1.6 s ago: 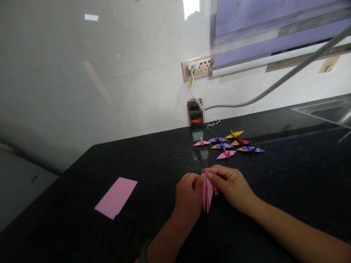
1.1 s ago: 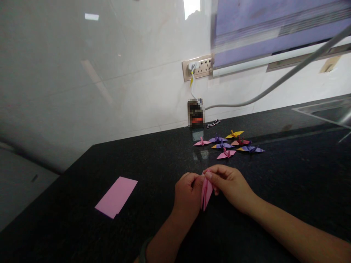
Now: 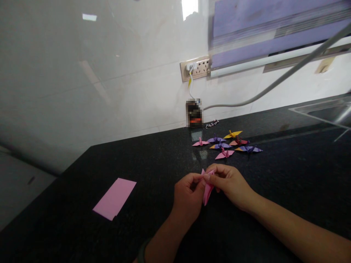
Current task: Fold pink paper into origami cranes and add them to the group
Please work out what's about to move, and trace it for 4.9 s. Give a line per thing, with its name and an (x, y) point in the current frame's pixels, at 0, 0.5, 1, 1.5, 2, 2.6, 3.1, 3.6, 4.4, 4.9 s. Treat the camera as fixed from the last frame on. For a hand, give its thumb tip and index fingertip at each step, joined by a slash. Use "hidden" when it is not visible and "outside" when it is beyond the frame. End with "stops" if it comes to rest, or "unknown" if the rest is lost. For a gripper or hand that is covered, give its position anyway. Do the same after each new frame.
partly folded pink origami paper: (208, 186) (208, 185) (207, 187) (205, 183) (209, 185) (202, 178) (200, 175) (201, 175) (200, 184) (204, 187)
left hand: (207, 180)/(209, 181) (205, 179)/(208, 180) (205, 178)/(206, 183) (201, 176)/(203, 180) (205, 176)/(206, 183) (201, 177)/(199, 175) (202, 177)/(203, 174) (203, 177)/(203, 175) (196, 173)/(195, 185) (200, 175)/(199, 183)
right hand: (205, 175)/(206, 178) (210, 167)/(204, 176) (207, 172)/(207, 176) (213, 163)/(209, 176) (208, 172)/(208, 179) (205, 174)/(205, 171) (204, 177)/(208, 179) (202, 183)/(204, 193) (201, 189)/(204, 195) (204, 181)/(212, 195)

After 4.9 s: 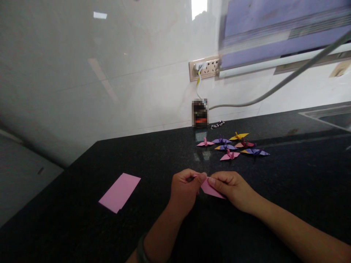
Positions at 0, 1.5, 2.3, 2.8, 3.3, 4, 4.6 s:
partly folded pink origami paper: (209, 186) (204, 186) (209, 178) (211, 180) (205, 172) (198, 165) (200, 166)
left hand: (206, 174)/(204, 182) (197, 187)/(195, 196) (208, 177)/(210, 184) (210, 179)/(211, 189) (204, 172)/(205, 180) (198, 163)/(201, 168) (202, 166)/(206, 167)
right hand: (209, 180)/(217, 194) (211, 182)/(219, 190) (217, 175)/(216, 180) (212, 178)/(212, 180) (210, 169)/(210, 168) (204, 169)/(203, 170) (207, 166)/(206, 167)

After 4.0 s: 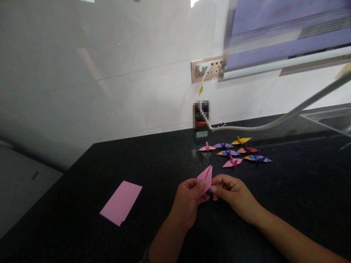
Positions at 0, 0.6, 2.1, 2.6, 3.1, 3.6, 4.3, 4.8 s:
partly folded pink origami paper: (205, 181) (206, 183) (206, 188) (203, 186) (205, 189) (208, 190) stops
left hand: (205, 181)/(207, 184) (208, 184)/(213, 185) (209, 187)/(213, 188) (205, 184)/(211, 188) (206, 186)/(213, 188) (211, 190)/(216, 191) (213, 193)/(220, 196) (211, 192)/(217, 198)
right hand: (211, 188)/(209, 187) (214, 184)/(212, 184) (218, 193)/(209, 185) (217, 198)/(207, 191) (218, 196)/(206, 190) (218, 191)/(210, 189) (216, 193)/(212, 194) (215, 191)/(211, 192)

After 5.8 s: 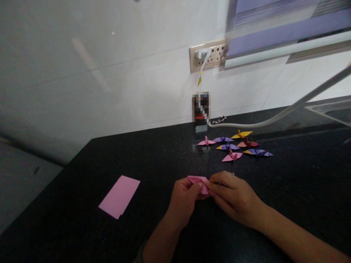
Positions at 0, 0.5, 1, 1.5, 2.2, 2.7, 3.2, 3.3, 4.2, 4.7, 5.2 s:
left hand: (204, 183)/(211, 184) (204, 183)/(212, 185) (206, 180)/(209, 186) (199, 175)/(207, 189) (206, 182)/(213, 187) (205, 180)/(209, 182) (200, 177)/(205, 176) (203, 179)/(207, 178) (209, 183)/(212, 183) (208, 182)/(212, 181) (212, 186)/(215, 186)
right hand: (216, 193)/(204, 186) (215, 193)/(204, 188) (213, 196)/(206, 196) (214, 196)/(206, 195) (211, 186)/(215, 194) (212, 183)/(211, 190) (212, 181)/(214, 186) (210, 184)/(215, 191) (215, 183)/(210, 181) (216, 184)/(207, 176) (214, 183)/(213, 185)

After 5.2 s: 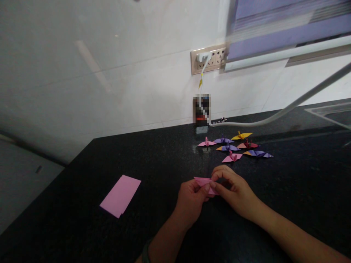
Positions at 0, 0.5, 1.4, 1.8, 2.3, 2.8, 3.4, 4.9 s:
left hand: (212, 185)/(215, 186) (213, 186)/(216, 186) (209, 185)/(214, 185) (205, 181)/(212, 186) (202, 180)/(210, 186) (206, 183)/(214, 187) (206, 184)/(213, 191) (203, 179)/(210, 187)
right hand: (214, 183)/(213, 184) (213, 184)/(212, 187) (213, 188)/(209, 190) (212, 188)/(206, 183) (214, 193)/(204, 188) (215, 188)/(211, 188) (214, 189)/(210, 188) (215, 183)/(212, 189)

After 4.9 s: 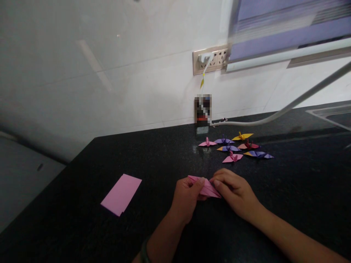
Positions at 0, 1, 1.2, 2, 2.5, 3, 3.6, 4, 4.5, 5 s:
partly folded pink origami paper: (205, 187) (204, 187) (205, 186) (206, 177) (207, 177) (211, 186) (210, 187) (210, 190) (209, 188) (209, 185)
left hand: (204, 178)/(210, 186) (200, 175)/(207, 187) (203, 178)/(206, 185) (201, 177)/(198, 175) (210, 182)/(214, 177) (211, 187)/(211, 182) (210, 185)/(210, 187) (210, 188)/(210, 188) (209, 187)/(210, 185) (212, 189)/(211, 184)

